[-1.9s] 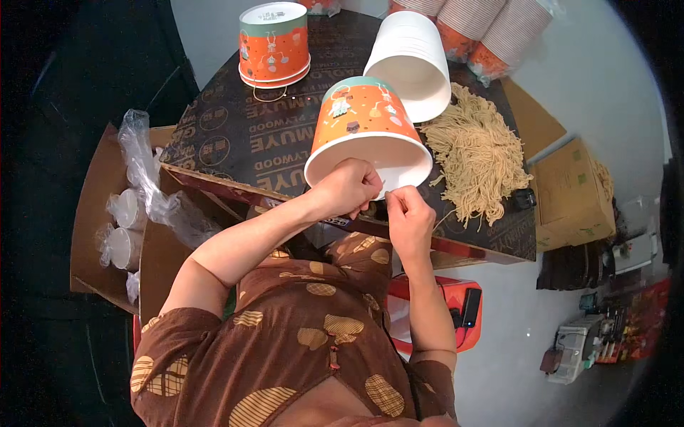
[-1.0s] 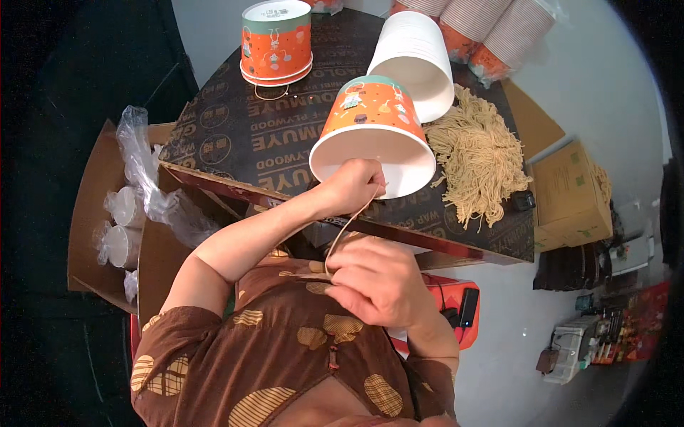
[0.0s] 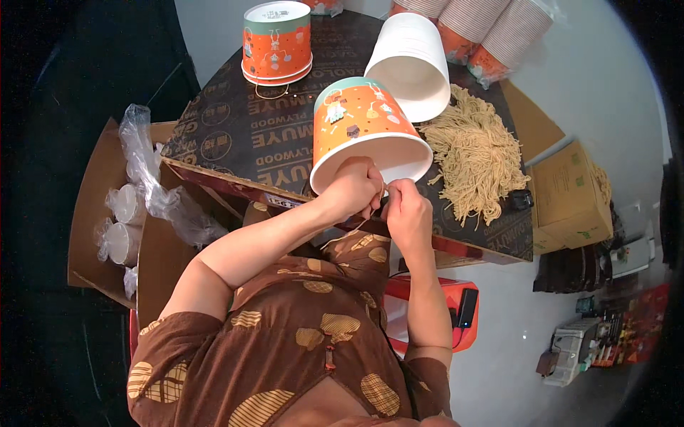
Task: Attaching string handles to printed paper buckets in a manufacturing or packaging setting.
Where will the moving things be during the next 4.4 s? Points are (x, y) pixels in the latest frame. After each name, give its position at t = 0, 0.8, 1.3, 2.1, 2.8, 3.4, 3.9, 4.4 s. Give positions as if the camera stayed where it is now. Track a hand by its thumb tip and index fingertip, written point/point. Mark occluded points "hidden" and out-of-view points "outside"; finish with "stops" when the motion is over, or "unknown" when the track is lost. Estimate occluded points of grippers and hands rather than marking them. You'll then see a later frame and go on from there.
tan string handle: (357, 226) (362, 221) (364, 222) (366, 217) (376, 206) (364, 216) stops
left hand: (381, 182)/(379, 188) (375, 188)/(374, 187) (372, 189)/(371, 181) (371, 188)/(373, 183) (369, 190)/(369, 189) (367, 183)/(367, 183) (375, 186)/(367, 192) (382, 181)/(373, 189)
right hand: (391, 188)/(392, 188) (391, 192)/(391, 182) (386, 193)/(389, 173) (382, 192)/(385, 187) (387, 206)/(389, 204) (388, 213)/(390, 210) (387, 202)/(390, 202) (386, 201)/(390, 202)

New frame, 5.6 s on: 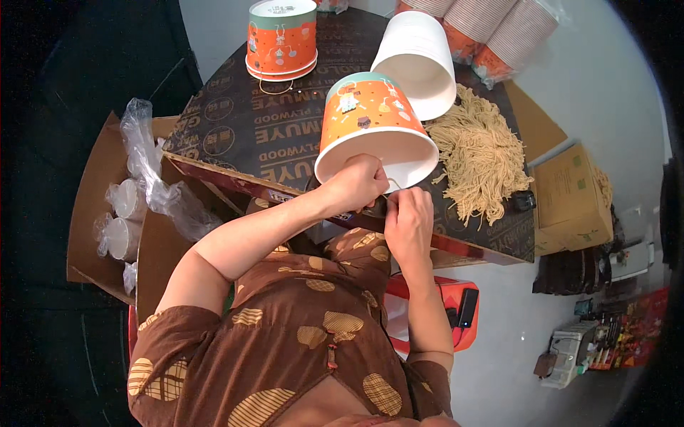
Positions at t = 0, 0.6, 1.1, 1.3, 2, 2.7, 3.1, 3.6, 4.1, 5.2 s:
orange printed paper bucket: (374, 129) (377, 128) (374, 129) (374, 129) (367, 125) (365, 125) (365, 125) (366, 126) (369, 126) (361, 119)
tan string handle: (391, 187) (393, 190) (384, 203) (382, 198) (380, 185) (379, 182) (378, 184) (377, 189) (379, 185) (363, 200)
left hand: (384, 185)/(378, 193) (384, 185)/(379, 187) (379, 185)/(376, 191) (385, 182)/(379, 190) (369, 179)/(371, 176) (372, 185)/(366, 193) (372, 184)/(367, 193) (371, 180)/(370, 184) (370, 185)/(370, 188) (360, 167)/(359, 161)
right hand: (392, 202)/(396, 201) (402, 189)/(404, 187) (391, 196)/(398, 183) (381, 195)/(390, 184) (387, 185)/(390, 188) (382, 183)/(388, 182) (380, 188)/(384, 184) (382, 189)/(383, 188) (383, 184)/(381, 186) (365, 214)/(369, 209)

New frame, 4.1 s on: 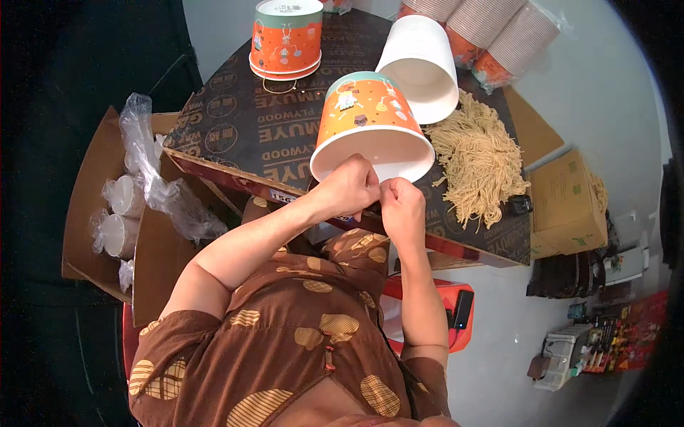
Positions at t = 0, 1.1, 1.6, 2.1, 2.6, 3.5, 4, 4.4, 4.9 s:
orange printed paper bucket: (371, 128) (363, 121) (372, 123) (368, 139) (352, 143) (291, 140) (278, 148) (269, 142) (245, 137)
tan string handle: (379, 187) (363, 201) (367, 223) (404, 229) (385, 238) (316, 219) (309, 213) (302, 206) (297, 207)
left hand: (371, 186)/(371, 190) (361, 168)/(360, 163) (330, 118)/(324, 93) (334, 192)/(319, 217) (301, 162)/(304, 162) (286, 185)/(303, 174) (278, 192)/(292, 180) (274, 190)/(290, 178) (255, 179)/(273, 179)
right hand: (384, 186)/(381, 188) (366, 215)/(370, 210) (380, 284)/(369, 275) (388, 310)/(380, 299) (382, 319)/(383, 313) (406, 232)/(407, 220) (425, 228)/(424, 210) (422, 234)/(417, 216) (415, 234)/(408, 219)

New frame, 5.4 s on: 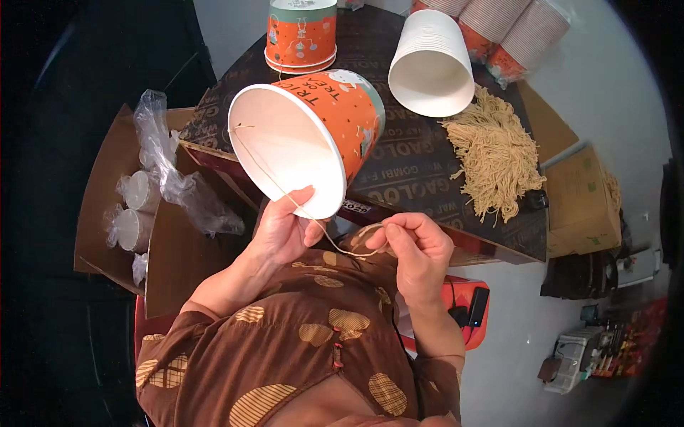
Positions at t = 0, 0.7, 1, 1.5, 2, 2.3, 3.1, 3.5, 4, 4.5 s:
orange printed paper bucket: (305, 140) (325, 147) (327, 147) (329, 148) (326, 144) (346, 146) (384, 136) (385, 137) (378, 130) (389, 131)
tan string handle: (322, 228) (327, 229) (327, 229) (327, 228) (318, 210) (324, 202) (374, 212) (375, 219) (381, 196) (383, 204)
left hand: (306, 185)/(323, 185) (323, 191)/(341, 201) (327, 192)/(341, 202) (326, 190)/(341, 204) (320, 184)/(333, 179) (328, 181)/(336, 179) (373, 231)/(366, 243) (392, 244)/(389, 235) (381, 179)/(383, 179) (390, 182)/(387, 184)
right hand: (391, 226)/(384, 221) (384, 226)/(396, 221) (380, 223)/(392, 218) (372, 224)/(383, 219) (383, 210)/(377, 205) (387, 203)/(382, 211) (401, 193)/(390, 208) (405, 191)/(395, 207) (398, 189)/(391, 205) (399, 189)/(393, 208)

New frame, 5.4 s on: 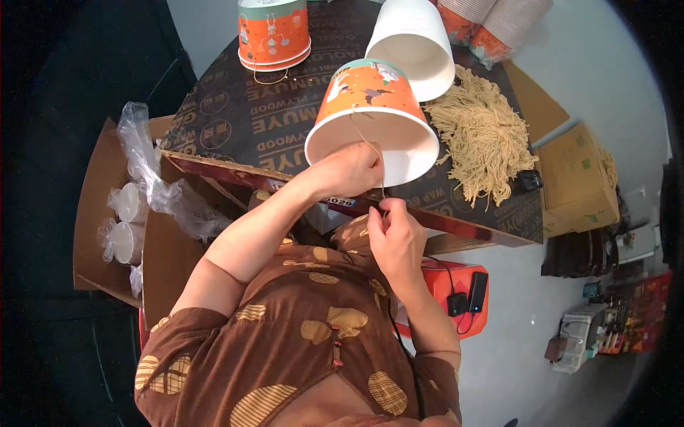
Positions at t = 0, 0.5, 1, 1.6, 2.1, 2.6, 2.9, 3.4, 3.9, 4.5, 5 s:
orange printed paper bucket: (371, 120) (360, 118) (333, 122) (306, 117) (314, 124) (316, 126) (317, 126) (320, 127) (339, 121) (352, 112) (351, 111)
tan string handle: (383, 185) (368, 184) (340, 198) (335, 186) (313, 197) (313, 199) (314, 200) (334, 193) (368, 200) (374, 194) (372, 196)
left hand: (376, 172)/(373, 175) (367, 184)/(372, 160) (351, 188)/(350, 170) (343, 185)/(338, 179) (331, 196)/(328, 192) (328, 199)/(326, 194) (331, 201)/(326, 196) (349, 198)/(347, 192) (354, 179)/(359, 171) (366, 163)/(376, 163) (368, 157)/(369, 155)
right hand: (373, 211)/(384, 206) (394, 207)/(399, 194) (393, 198)/(390, 195) (376, 195)/(374, 194) (358, 199)/(357, 202) (353, 197)/(351, 201) (351, 195)/(350, 199) (362, 194)/(365, 194) (382, 175)/(388, 188) (389, 164)/(392, 177) (387, 163)/(390, 177)

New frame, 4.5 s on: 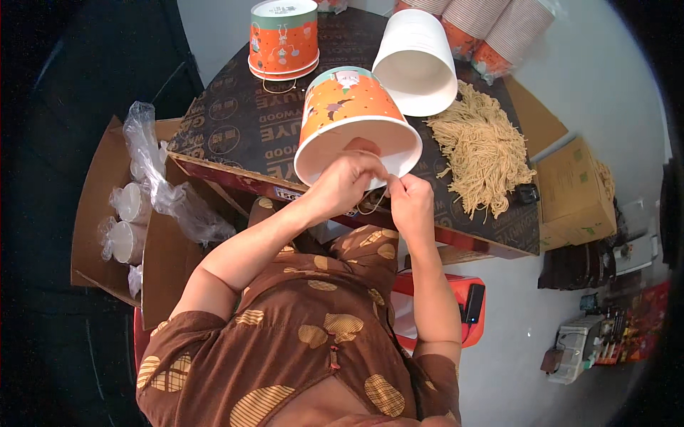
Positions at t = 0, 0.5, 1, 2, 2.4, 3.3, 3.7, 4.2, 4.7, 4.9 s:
tan string handle: (375, 205) (373, 206) (375, 205) (377, 213) (386, 206) (392, 188) (394, 179) (390, 190) (397, 186) (381, 189)
left hand: (368, 174)/(378, 174) (371, 169)/(372, 167) (374, 174)/(369, 176) (371, 178)/(363, 180) (373, 176)/(365, 176) (373, 175)/(365, 174) (372, 181)/(363, 178) stops
right hand: (391, 176)/(393, 189) (388, 175)/(391, 189) (394, 197)/(398, 186) (376, 215)/(386, 204) (406, 190)/(408, 193) (401, 195)/(407, 198) (418, 191)/(420, 194) (405, 197)/(406, 190) (404, 207)/(412, 199) (411, 205)/(414, 202)

